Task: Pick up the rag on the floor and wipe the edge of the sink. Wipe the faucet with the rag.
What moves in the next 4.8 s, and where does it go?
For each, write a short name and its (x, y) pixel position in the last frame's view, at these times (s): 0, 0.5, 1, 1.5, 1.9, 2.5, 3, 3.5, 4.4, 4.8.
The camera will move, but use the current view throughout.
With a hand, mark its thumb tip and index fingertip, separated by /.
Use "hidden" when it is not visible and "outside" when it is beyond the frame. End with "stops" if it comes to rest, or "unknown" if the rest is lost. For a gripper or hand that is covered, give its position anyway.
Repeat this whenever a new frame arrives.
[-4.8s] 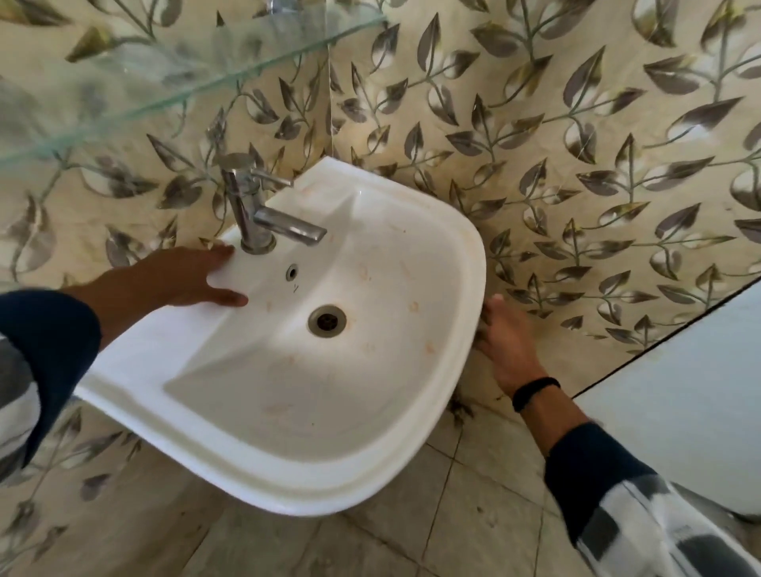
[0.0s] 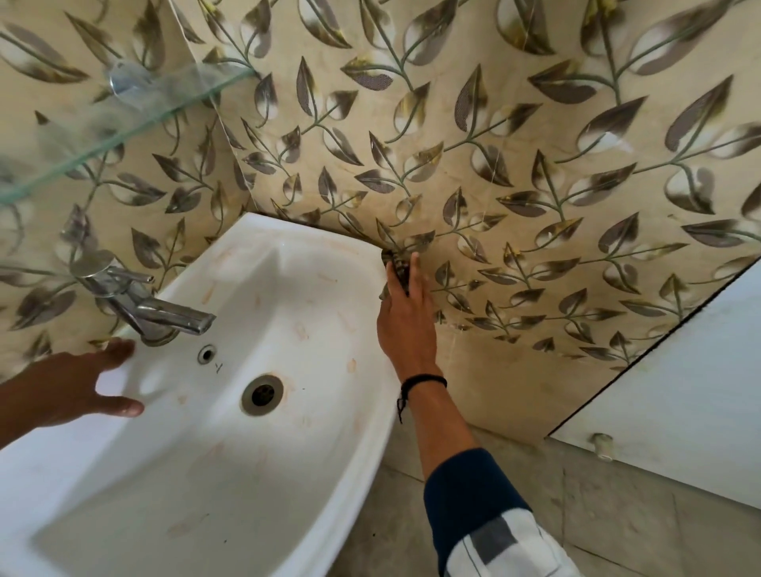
dark striped rag: (397, 267) (380, 255) (354, 245) (318, 229) (300, 226) (284, 218) (284, 221) (289, 219) (250, 258) (247, 269)
right hand: (392, 300)/(397, 263) (381, 288)/(382, 278) (366, 268)/(360, 255) (333, 254)/(323, 238) (310, 246)/(298, 227) (254, 235)/(248, 232) (243, 241)/(239, 232) (239, 231)/(238, 214) (198, 284)/(179, 272) (192, 302)/(170, 298)

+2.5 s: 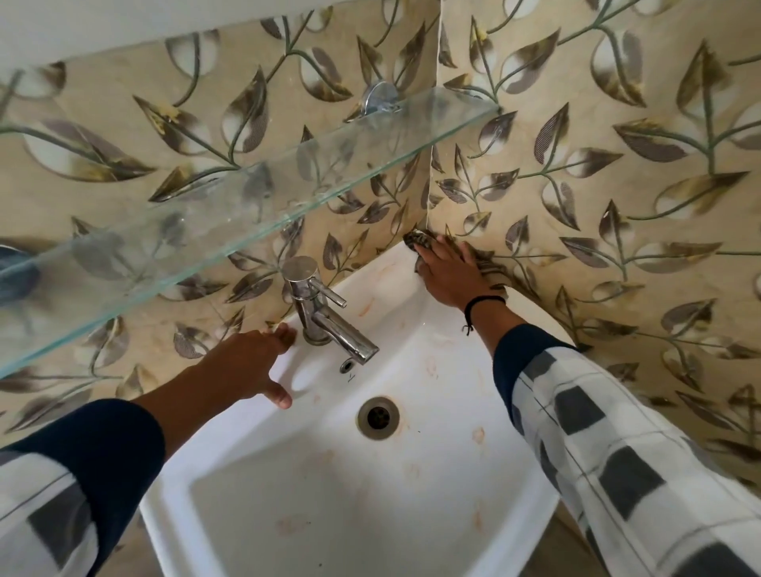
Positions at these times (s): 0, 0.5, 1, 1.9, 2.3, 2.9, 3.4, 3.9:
dark striped rag: (458, 252) (457, 254) (461, 253) (415, 286) (410, 298) (406, 306) (404, 310) (407, 303)
left hand: (294, 403)/(295, 324) (290, 405)/(295, 326) (289, 404)/(295, 325) (290, 406)/(294, 330) (288, 407)/(291, 332) (289, 406)/(291, 334) (290, 406)/(288, 334) (291, 404)/(286, 340)
right hand: (425, 262)/(416, 253) (412, 264)/(407, 250) (410, 252)/(412, 232) (363, 296)/(348, 278) (354, 314)/(335, 301) (349, 330)/(331, 298) (342, 329)/(327, 299) (344, 322)/(330, 290)

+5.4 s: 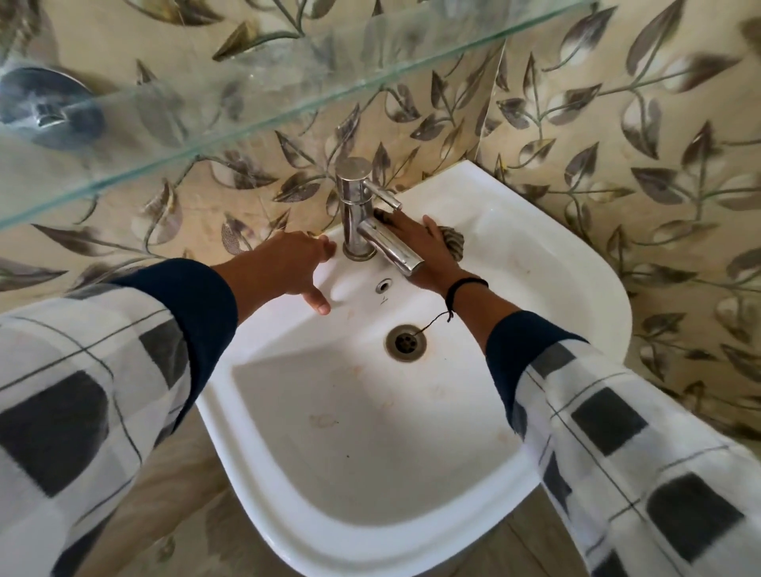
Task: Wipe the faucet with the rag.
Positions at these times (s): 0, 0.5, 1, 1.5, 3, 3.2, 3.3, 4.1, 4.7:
dark striped rag: (448, 242) (450, 241) (451, 240) (452, 241) (448, 250) (453, 240) (452, 245) (453, 207) (388, 212)
right hand: (388, 252)/(374, 214) (384, 247)/(373, 210) (384, 245)/(376, 207) (387, 249)/(373, 213) (386, 250)/(378, 211) (392, 249)/(378, 210) (390, 248)/(378, 210) (473, 165)/(460, 154) (376, 241)/(389, 227)

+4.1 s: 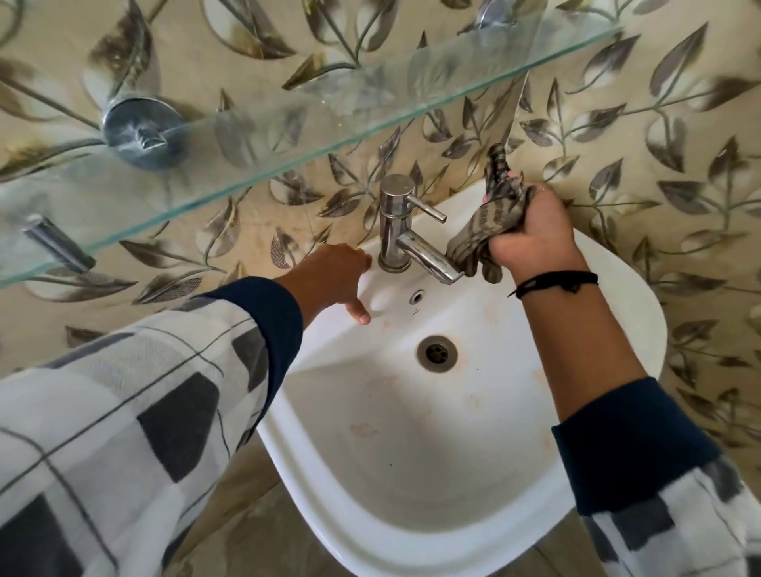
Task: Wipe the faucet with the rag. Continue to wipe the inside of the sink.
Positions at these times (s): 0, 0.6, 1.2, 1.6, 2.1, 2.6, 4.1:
dark striped rag: (490, 220) (427, 226) (433, 268) (475, 263) (432, 219) (437, 267) (417, 283)
right hand: (509, 181)/(498, 171) (416, 254)/(427, 241) (407, 255)/(414, 256) (430, 259)/(425, 234) (428, 176)/(409, 202) (422, 232)/(419, 246) (430, 271)/(425, 260)

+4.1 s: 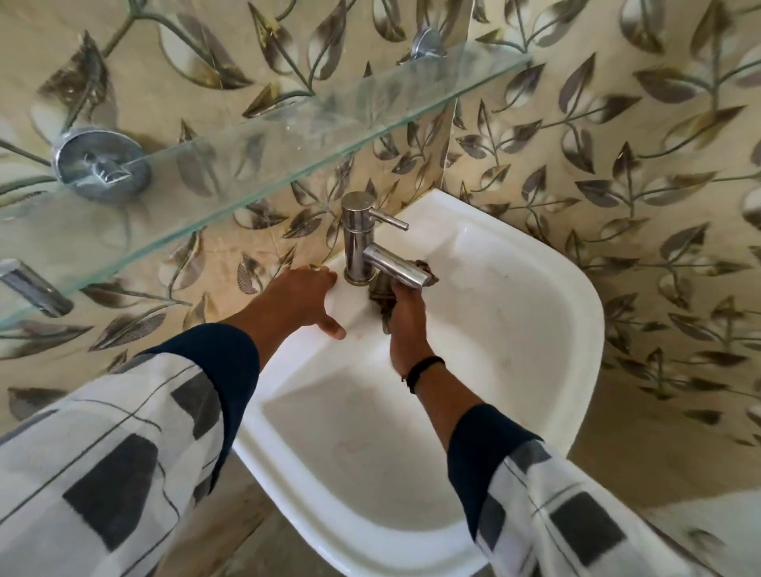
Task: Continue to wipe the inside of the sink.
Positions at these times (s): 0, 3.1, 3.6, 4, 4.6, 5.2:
dark striped rag: (385, 293) (382, 314) (384, 314) (369, 328) (364, 335) (354, 341)
left hand: (346, 336)/(332, 279) (366, 295)/(341, 257) (366, 294)/(341, 257) (366, 296)/(341, 260) (311, 344)/(329, 305) (271, 379)/(319, 321)
right hand: (396, 279)/(390, 270) (376, 298)/(390, 298) (374, 306)/(394, 304) (362, 313)/(377, 313) (355, 320)/(376, 319) (363, 307)/(373, 305)

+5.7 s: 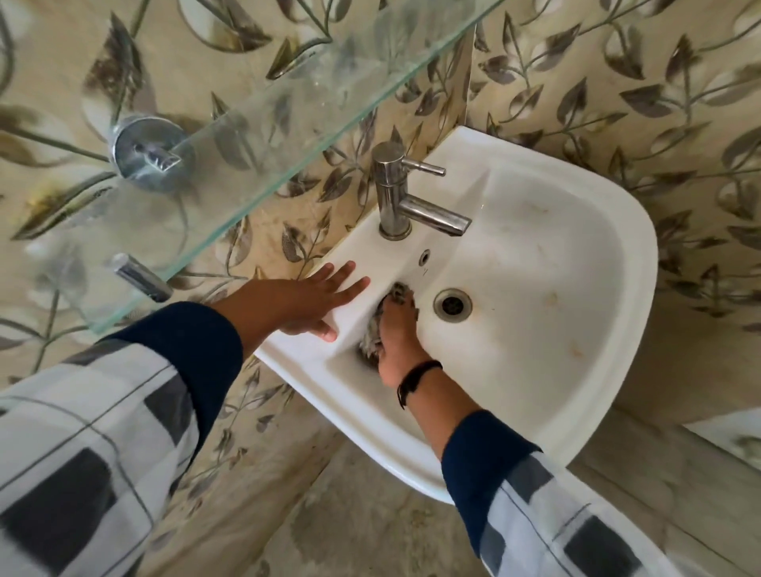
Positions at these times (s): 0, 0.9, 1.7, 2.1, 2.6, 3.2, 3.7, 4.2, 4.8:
dark striped rag: (378, 324) (402, 362) (447, 339) (444, 333) (418, 372) (420, 366) (445, 378) (431, 355) (419, 377)
right hand: (371, 286)/(379, 284) (375, 367)/(375, 349) (412, 362)/(413, 333) (406, 351)/(407, 334) (395, 384)/(392, 353) (403, 384)/(413, 364) (435, 392)/(427, 379) (417, 375)/(416, 347) (404, 405)/(399, 392)

